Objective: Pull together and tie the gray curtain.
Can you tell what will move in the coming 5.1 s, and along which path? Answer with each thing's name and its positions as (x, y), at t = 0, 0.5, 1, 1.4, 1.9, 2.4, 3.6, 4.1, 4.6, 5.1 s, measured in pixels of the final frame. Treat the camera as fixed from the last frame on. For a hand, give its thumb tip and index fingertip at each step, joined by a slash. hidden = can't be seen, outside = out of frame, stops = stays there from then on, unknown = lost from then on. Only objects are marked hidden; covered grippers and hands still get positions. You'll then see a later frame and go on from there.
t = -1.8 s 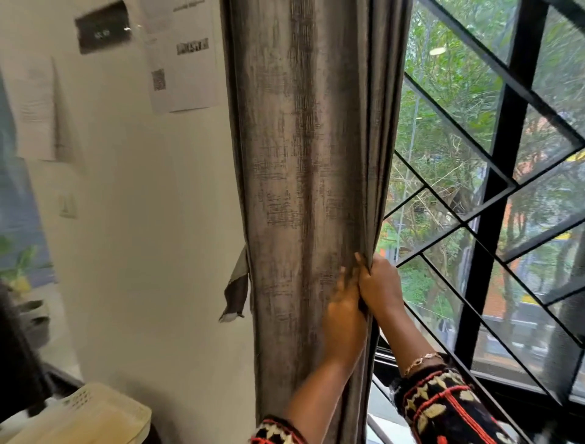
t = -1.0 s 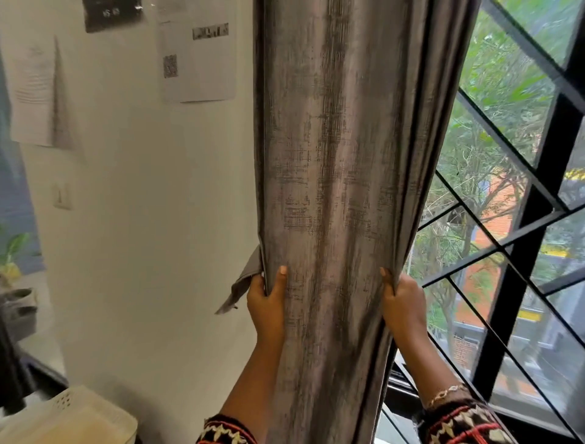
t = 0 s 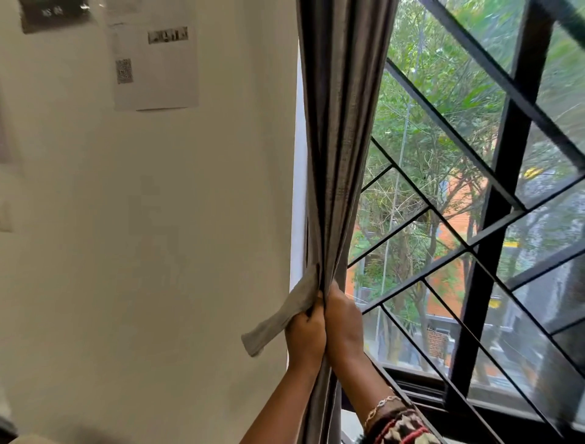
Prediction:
gray curtain: (336, 192) (336, 188) (336, 200) (341, 200) (343, 199) (345, 204) (370, 211) (342, 206) (336, 208) (338, 216)
gray fabric tie strap: (282, 316) (291, 322) (279, 309) (281, 303) (270, 298) (268, 298) (384, 326) (377, 312) (377, 305) (375, 319)
left hand: (318, 293)/(321, 288) (328, 286)/(324, 277) (308, 287)/(308, 273) (304, 286)/(312, 274) (298, 283)/(306, 273) (299, 282)/(305, 271) (386, 330)/(403, 301) (351, 310)/(353, 299) (338, 309)/(345, 287) (352, 327)/(354, 283)
right hand: (321, 287)/(320, 274) (312, 313)/(320, 278) (373, 267)/(347, 276) (345, 290)/(339, 290) (353, 291)/(356, 296) (361, 293)/(358, 294) (357, 256)/(378, 252) (360, 289)/(362, 303) (352, 297)/(349, 308) (343, 299)/(338, 316)

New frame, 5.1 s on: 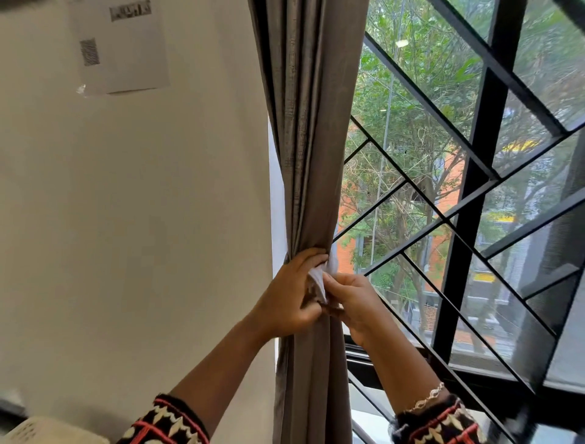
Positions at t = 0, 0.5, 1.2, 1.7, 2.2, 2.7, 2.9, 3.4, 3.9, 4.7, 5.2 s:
gray curtain: (311, 192) (308, 194) (303, 190) (283, 189) (291, 195) (284, 201) (291, 205) (300, 198) (308, 199) (311, 181) outside
gray fabric tie strap: (318, 282) (320, 281) (316, 250) (280, 260) (286, 272) (288, 275) (294, 284) (295, 276) (299, 275) (303, 272) hidden
left hand: (325, 299)/(329, 257) (316, 269)/(314, 275) (315, 279)/(308, 265) (292, 272)/(273, 248) (288, 275)/(284, 265) (287, 261)/(278, 262) (290, 261)/(282, 271) (280, 275)/(283, 263) (274, 272)/(275, 270) (273, 271)/(271, 274) (317, 122)/(295, 88)
right hand: (318, 273)/(312, 289) (311, 301)/(307, 305) (328, 234)/(333, 230) (285, 248)/(281, 241) (295, 281)/(296, 274) (308, 296)/(295, 291) (301, 298)/(289, 300) (300, 285)/(304, 285) (323, 276)/(322, 275) (336, 276)/(338, 283) (320, 137)/(326, 117)

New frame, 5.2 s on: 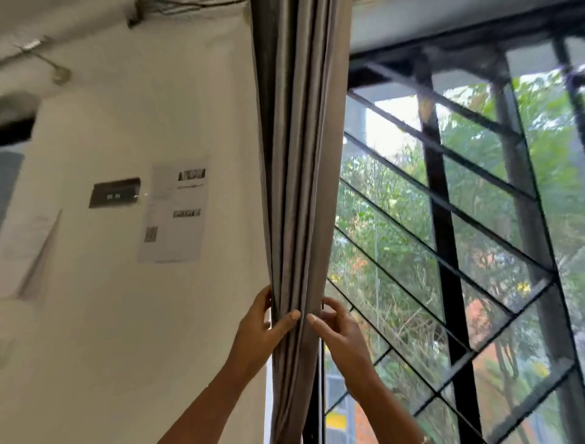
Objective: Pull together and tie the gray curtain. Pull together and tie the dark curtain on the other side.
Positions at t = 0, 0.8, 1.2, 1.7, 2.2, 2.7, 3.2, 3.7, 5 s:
gray curtain: (302, 220) (320, 153) (378, 137) (338, 165) (329, 239) (324, 339) (349, 88) stops
left hand: (300, 313)/(287, 285) (303, 154)/(306, 116) (358, 138)/(363, 100) (328, 206)/(317, 169) (314, 333)/(318, 298) (315, 435)/(298, 397) outside unknown
right hand: (305, 319)/(311, 302) (310, 155)/(323, 111) (353, 153)/(360, 112) (335, 201)/(357, 157) (329, 302)/(343, 281) (319, 437)/(345, 388) outside unknown

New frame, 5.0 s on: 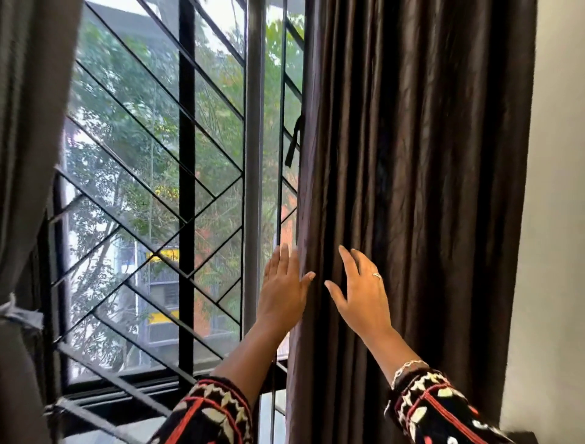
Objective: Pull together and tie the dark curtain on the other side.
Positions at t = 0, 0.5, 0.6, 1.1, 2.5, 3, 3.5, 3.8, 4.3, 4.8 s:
dark brown curtain: (375, 211) (375, 211) (375, 211) (340, 144) (115, 54) (165, 54) (195, 57) (201, 60) (226, 61) (256, 72)
left hand: (312, 271)/(294, 245) (313, 184)/(317, 163) (311, 171)/(314, 151) (308, 108)/(297, 95) outside outside outside outside (265, 39)/outside (288, 66)/(280, 24)
right hand: (328, 279)/(343, 250) (319, 158)/(335, 129) (319, 147)/(334, 116) (327, 119)/(343, 88) (176, 23)/outside (226, 12)/outside (259, 12)/outside outside (315, 22)/(324, 32) (374, 51)/(386, 16)

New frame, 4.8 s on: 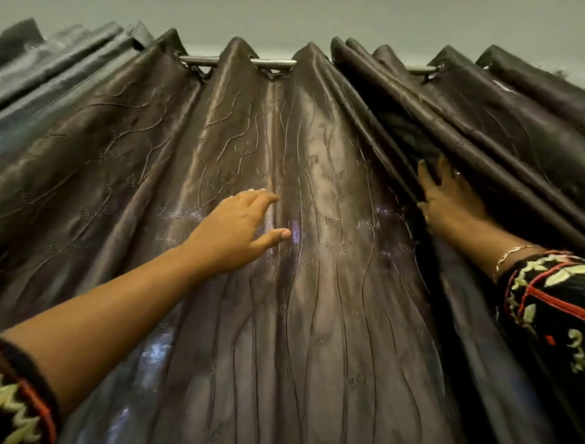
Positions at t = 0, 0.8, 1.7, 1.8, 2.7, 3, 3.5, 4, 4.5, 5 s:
dark brown curtain: (261, 256) hidden hidden hidden (193, 243) (165, 236) (216, 254) (221, 242) (198, 244) (240, 251)

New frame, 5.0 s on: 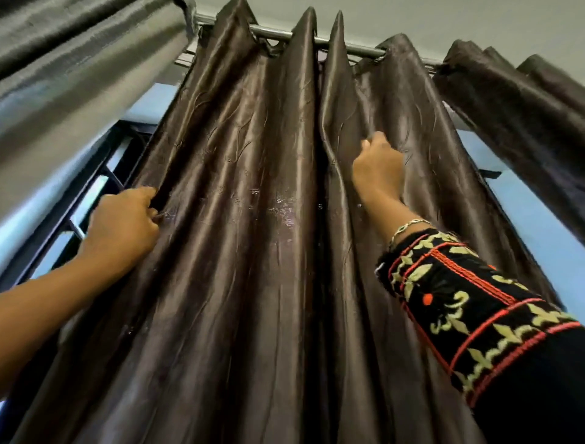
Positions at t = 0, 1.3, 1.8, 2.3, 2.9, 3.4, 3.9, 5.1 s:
dark brown curtain: (297, 233) (180, 212) (238, 219) (350, 231) (288, 338) (300, 318) (249, 308) (205, 319)
left hand: (145, 208)/(149, 201) (98, 184)/(109, 183) (181, 194)/(193, 189) (334, 177)/(329, 178) (221, 322)/(226, 257) (433, 361)/(346, 286) (296, 439)/(299, 321) outside/(290, 355)
right hand: (367, 138)/(370, 143) (192, 116)/(197, 120) (273, 156)/(278, 150) (375, 195)/(379, 196) (378, 337)/(384, 349) (362, 323)/(367, 313) (359, 269)/(353, 304) (283, 267)/(291, 317)

